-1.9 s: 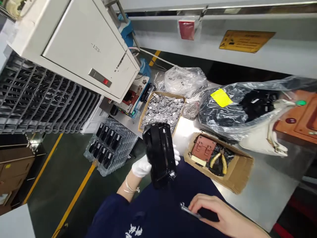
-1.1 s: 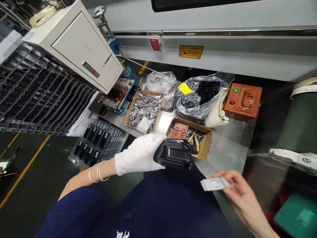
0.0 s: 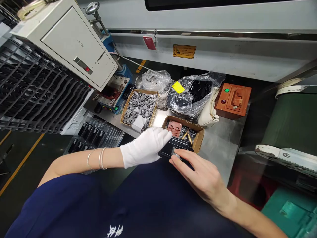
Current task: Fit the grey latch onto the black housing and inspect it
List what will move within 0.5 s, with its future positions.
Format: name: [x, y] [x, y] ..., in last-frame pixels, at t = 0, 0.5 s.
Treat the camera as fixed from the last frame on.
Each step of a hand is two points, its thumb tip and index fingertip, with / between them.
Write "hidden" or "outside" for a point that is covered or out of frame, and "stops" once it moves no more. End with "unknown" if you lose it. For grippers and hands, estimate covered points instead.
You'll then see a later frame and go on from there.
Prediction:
black plastic housing: [174, 148] [172, 141]
grey latch: [176, 154] [175, 144]
left hand: [159, 150]/[168, 137] [159, 139]/[166, 127]
right hand: [179, 160]/[175, 159] [180, 146]/[188, 134]

